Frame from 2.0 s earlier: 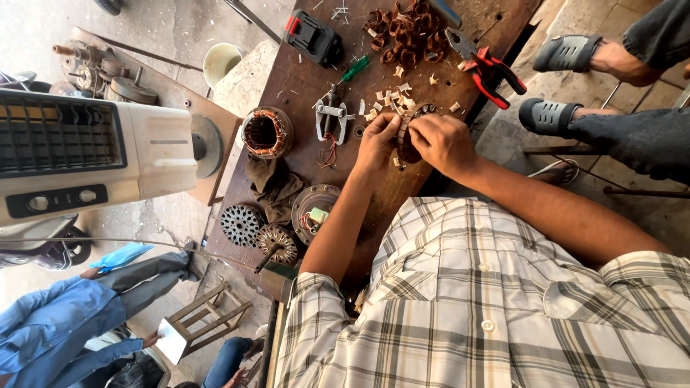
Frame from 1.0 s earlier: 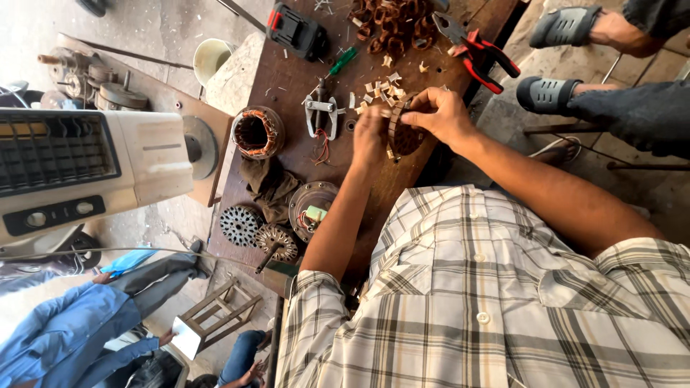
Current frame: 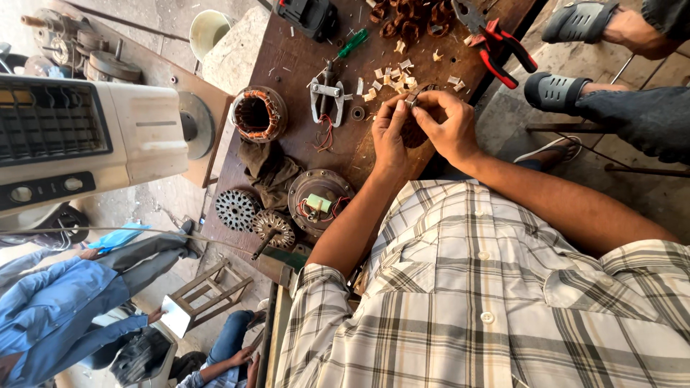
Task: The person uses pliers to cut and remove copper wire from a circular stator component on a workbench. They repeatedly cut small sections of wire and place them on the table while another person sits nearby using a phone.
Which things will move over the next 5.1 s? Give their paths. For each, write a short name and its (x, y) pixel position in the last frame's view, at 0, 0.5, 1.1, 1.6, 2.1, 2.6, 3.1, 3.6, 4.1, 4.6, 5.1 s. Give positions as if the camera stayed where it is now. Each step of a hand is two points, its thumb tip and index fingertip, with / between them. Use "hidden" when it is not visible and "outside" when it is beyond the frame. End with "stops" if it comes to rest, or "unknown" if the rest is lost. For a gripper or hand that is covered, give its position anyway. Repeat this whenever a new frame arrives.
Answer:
right hand: (417, 109)/(421, 99) (416, 107)/(420, 101) (418, 125)/(414, 103) (424, 115)/(427, 108) (421, 117)/(425, 108) (420, 115)/(432, 107) (427, 111)/(429, 103) (424, 111)/(428, 99) (423, 111)/(428, 103) (425, 115)/(424, 104) (419, 120)/(421, 103)

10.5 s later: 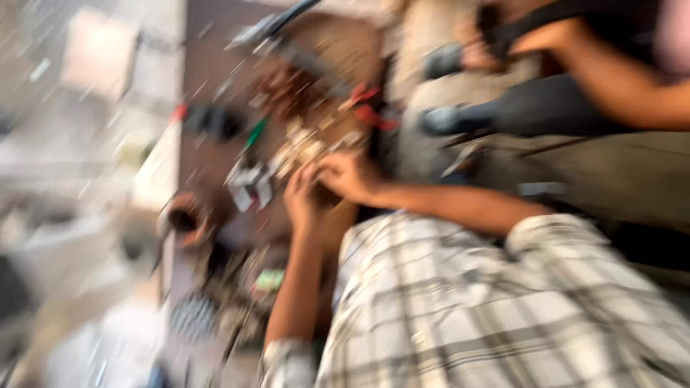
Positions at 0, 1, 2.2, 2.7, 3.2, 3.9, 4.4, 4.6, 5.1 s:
left hand: (309, 167)/(312, 160) (305, 160)/(312, 160) (306, 181)/(315, 165) (303, 174)/(310, 169) (318, 183)/(319, 172) (318, 185)/(321, 174) (320, 185)/(323, 174) (317, 183)/(318, 169) (316, 180)/(314, 166)
right hand: (322, 172)/(320, 164) (331, 185)/(323, 164) (325, 166)/(328, 159) (323, 177)/(327, 164) (325, 185)/(323, 178) (326, 185)/(324, 178) (327, 180)/(329, 175) (327, 184)/(322, 176) (332, 186)/(320, 170)

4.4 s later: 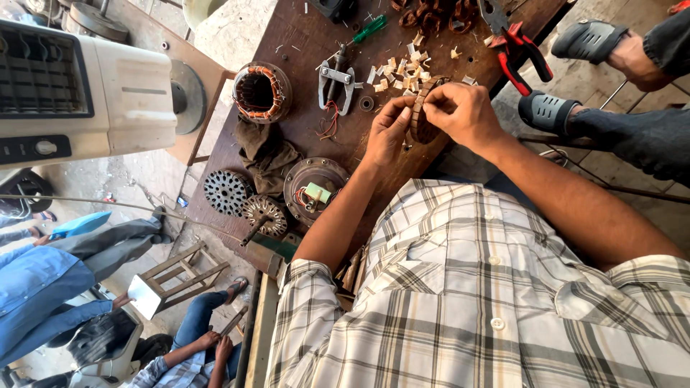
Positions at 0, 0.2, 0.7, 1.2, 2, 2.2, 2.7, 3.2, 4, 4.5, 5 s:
round slotted brown stator core: (427, 112) (427, 110) (439, 108) (440, 107) (498, 126) (402, 167) stops
black smartphone: hidden hidden hidden hidden hidden hidden hidden hidden hidden (646, 165) outside
left hand: (407, 111)/(415, 100) (405, 107)/(412, 92) (407, 102)/(410, 86) (386, 81)/(396, 85) (449, 163)/(471, 140) (523, 135)/(544, 104) (532, 142)/(512, 128) (441, 207)/(450, 187) (386, 200)/(384, 196) (546, 175)/(570, 176) (509, 203)/(493, 200)
right hand: (426, 108)/(430, 103) (426, 112)/(425, 100) (429, 116)/(426, 92) (439, 117)/(437, 88) (603, 158)/(606, 156) (615, 166)/(614, 168) (595, 159)/(587, 175) (571, 161)/(575, 165) (523, 161)/(515, 150) (617, 212)/(623, 127) outside

